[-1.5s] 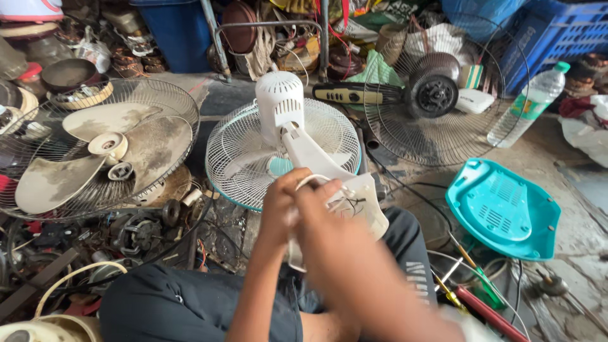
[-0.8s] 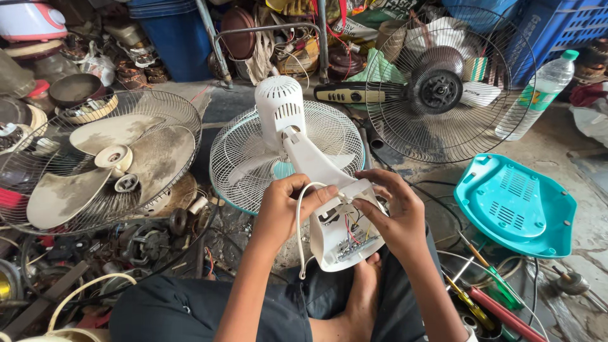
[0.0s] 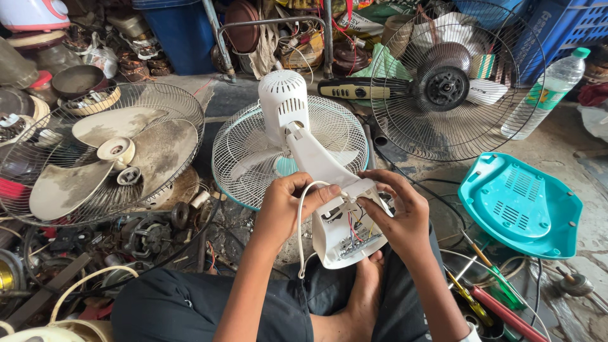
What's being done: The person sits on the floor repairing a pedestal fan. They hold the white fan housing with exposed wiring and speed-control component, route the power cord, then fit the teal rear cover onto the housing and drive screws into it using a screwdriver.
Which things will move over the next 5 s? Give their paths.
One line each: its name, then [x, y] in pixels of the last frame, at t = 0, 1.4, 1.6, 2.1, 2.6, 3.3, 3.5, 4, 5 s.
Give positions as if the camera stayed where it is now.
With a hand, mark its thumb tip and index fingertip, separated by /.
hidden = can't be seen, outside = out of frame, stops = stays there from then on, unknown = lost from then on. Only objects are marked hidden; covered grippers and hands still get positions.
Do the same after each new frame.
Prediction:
white power cord: [300, 204] [370, 264] [372, 262] [400, 285] [376, 291] [325, 279] [348, 281] [384, 256] hidden
left hand: [335, 191]/[327, 199] [351, 228]/[345, 218] [358, 244]/[352, 236] [326, 266]/[318, 259] [320, 233]/[305, 212] [313, 221]/[303, 203] [307, 225]/[297, 210] [322, 220]/[307, 202] [311, 156]/[314, 154]
right hand: [360, 202]/[368, 174] [353, 230]/[369, 206] [351, 222]/[362, 199] [360, 227]/[358, 217] [343, 236]/[347, 227] [325, 236]/[326, 228] [332, 236]/[335, 227] [349, 201]/[348, 187] [320, 205]/[321, 186]

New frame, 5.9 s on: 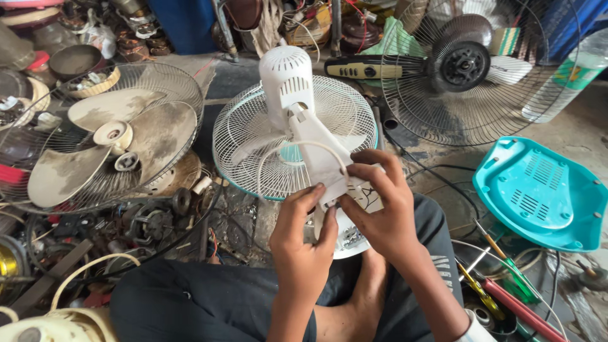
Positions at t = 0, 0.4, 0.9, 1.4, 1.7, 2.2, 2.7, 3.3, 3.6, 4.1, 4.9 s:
white fan with teal-rimmed grille: [306, 135] [312, 145] [302, 142] [319, 129] [326, 131] [316, 127] [317, 126] [310, 125] [304, 119] [305, 108] [305, 108]
white power cord: [295, 143] [263, 193] [267, 199] [322, 205] [334, 195] [345, 169] [350, 174] [315, 136] [318, 121] [329, 116] [319, 88]
teal plastic fan cover: [540, 193] [540, 193] [537, 196] outside [576, 292] [515, 282] [488, 291] [475, 300] [558, 276] [400, 200] [397, 201]
left hand: [330, 210]/[321, 186] [307, 216]/[295, 202] [283, 201]/[281, 186] [347, 189]/[347, 164] [366, 179]/[373, 155] [375, 155]/[378, 128] [378, 159]/[382, 133] [349, 134]/[352, 112] [353, 123]/[357, 98] [361, 137]/[367, 108] [368, 137]/[365, 106]
right hand: [344, 198]/[352, 164] [413, 225]/[434, 197] [519, 250]/[531, 236] outside outside outside [557, 313]/[576, 278] outside/[430, 278] outside [476, 161]/[480, 152] [465, 152]/[471, 148]

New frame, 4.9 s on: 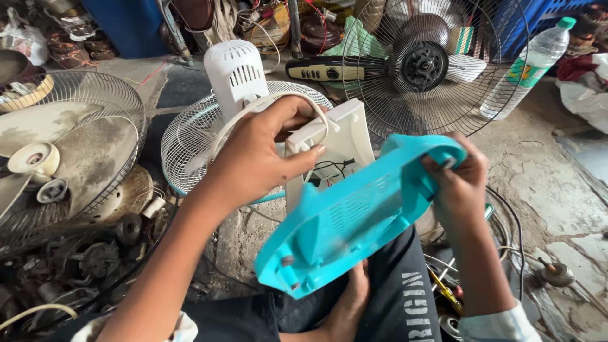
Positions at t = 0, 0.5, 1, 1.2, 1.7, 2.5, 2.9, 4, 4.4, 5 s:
white fan with teal-rimmed grille: [247, 123] [251, 115] [243, 116] [246, 117] [242, 116] [238, 117] [242, 116] [237, 113] [205, 84] [206, 61]
white power cord: [261, 101] [279, 117] [278, 131] [274, 129] [261, 110] [262, 101] [270, 103] [287, 90] [257, 26] [245, 25]
teal plastic fan cover: [359, 214] [362, 207] [371, 203] [371, 205] [364, 211] [357, 205] [352, 203] [347, 193] [323, 156] [318, 137]
left hand: [319, 152]/[315, 118] [324, 164]/[329, 135] [326, 200]/[322, 135] [312, 171]/[321, 144] [314, 118]/[323, 122] [324, 106]/[326, 114] [324, 110]/[323, 118] [338, 109]/[343, 111] [283, 53]/[299, 54] [253, 89]/[251, 62]
right hand: [424, 159]/[430, 153] [416, 148]/[420, 138] [423, 148]/[425, 134] [426, 155]/[426, 141] [417, 152]/[421, 139] [406, 141]/[413, 127] [404, 141]/[417, 128] [303, 196]/[375, 152] [269, 149]/[325, 91] [255, 129]/[297, 73]

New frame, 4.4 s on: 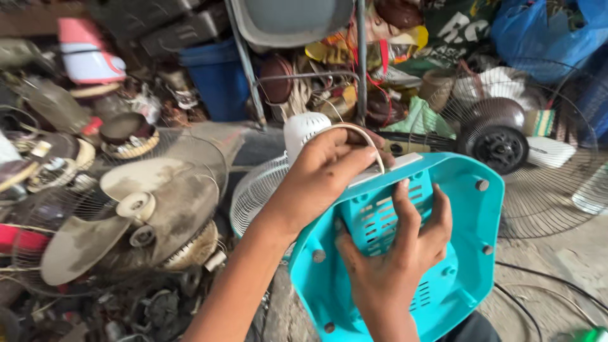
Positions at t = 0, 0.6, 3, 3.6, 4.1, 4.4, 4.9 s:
white fan with teal-rimmed grille: [295, 171] [300, 153] [274, 192] [304, 169] [311, 163] [308, 163] [307, 170]
white power cord: [347, 126] [337, 126] hidden [375, 138] [378, 141] stops
teal plastic fan cover: [399, 249] [393, 228] [380, 237] [398, 234] [392, 245] stops
left hand: [369, 150]/[381, 150] [336, 178]/[337, 155] [373, 166]/[385, 154] [375, 188]/[378, 182] [369, 187]/[376, 178] [368, 188]/[376, 181] [371, 189]/[377, 183]
right hand: [340, 230]/[405, 185] [328, 208]/[376, 164] [261, 309]/[262, 296] [322, 316]/[320, 306] [384, 198]/[391, 187] [387, 201]/[392, 190] [394, 197]/[394, 189]

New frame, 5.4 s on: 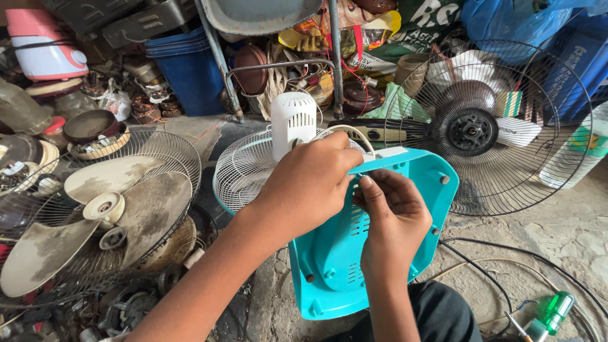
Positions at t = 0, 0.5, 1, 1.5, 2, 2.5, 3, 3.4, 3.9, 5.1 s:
white fan with teal-rimmed grille: [277, 157] [291, 158] [297, 156] [345, 144] [340, 145] [305, 164] stops
white power cord: [351, 128] [359, 133] [364, 139] [359, 139] [374, 148] [372, 134] [377, 135] stops
teal plastic fan cover: [371, 230] [377, 234] [378, 234] [376, 233] [387, 234] [394, 235] stops
small metal screw: [362, 176] [366, 185] [362, 184] [357, 184] [368, 191] [383, 181] [387, 183] [390, 186] [391, 185] [392, 190]
yellow-handled screwdriver: hidden hidden outside outside outside outside [472, 305] [455, 249] [438, 243] [462, 227]
left hand: [343, 175]/[349, 172] [354, 182]/[360, 179] [354, 188]/[364, 174] [339, 184]/[354, 165] [357, 195]/[366, 172] [378, 187]/[379, 174] [385, 187]/[385, 175] stops
right hand: [368, 180]/[373, 175] [368, 185]/[378, 184] [367, 187]/[378, 184] [354, 188]/[367, 186] [360, 211]/[367, 212] outside [474, 331]/[479, 298] [445, 253]/[451, 228] [429, 250]/[433, 224] [451, 213]/[510, 210]

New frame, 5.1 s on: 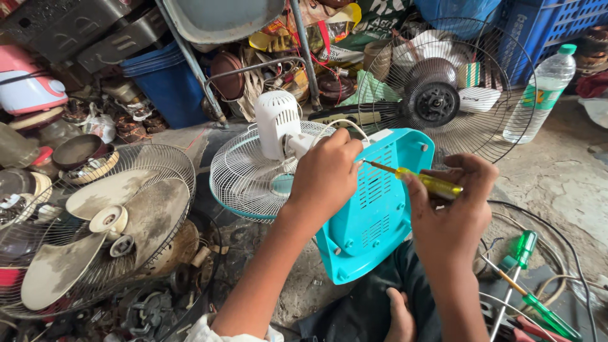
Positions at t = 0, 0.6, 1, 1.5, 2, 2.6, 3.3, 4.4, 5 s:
white fan with teal-rimmed grille: [285, 155] [283, 161] [283, 165] [296, 176] [292, 176] [289, 178] [286, 182] [281, 180] [280, 178]
white power cord: [346, 122] [342, 124] [333, 130] [361, 133] [358, 133] [358, 133] [359, 134] [353, 139] [351, 133]
teal plastic fan cover: [372, 202] [371, 203] [374, 210] [393, 232] [394, 234] [395, 237] [395, 238] [388, 239] [389, 232]
small metal screw: [362, 161] [358, 163] [365, 167] [374, 172] [383, 177] [388, 173] [385, 178] hidden hidden
yellow-handled screwdriver: [413, 178] [405, 187] [409, 197] [462, 208] [434, 207] [437, 210] [428, 215] [425, 208] [407, 201]
left hand: [360, 164]/[358, 155] [351, 166]/[353, 159] [340, 179]/[344, 174] [373, 183]/[378, 161] [367, 182]/[377, 155] [368, 181]/[379, 150] [372, 181]/[376, 152] [365, 186]/[362, 173] [362, 179]/[362, 169]
right hand: [410, 172]/[454, 161] [406, 185]/[429, 181] [405, 199]/[433, 191] [442, 215]/[476, 188] [447, 226]/[451, 201] [432, 183]/[438, 183] [432, 208]/[448, 200] [422, 210]/[436, 194] [411, 192]/[429, 182]

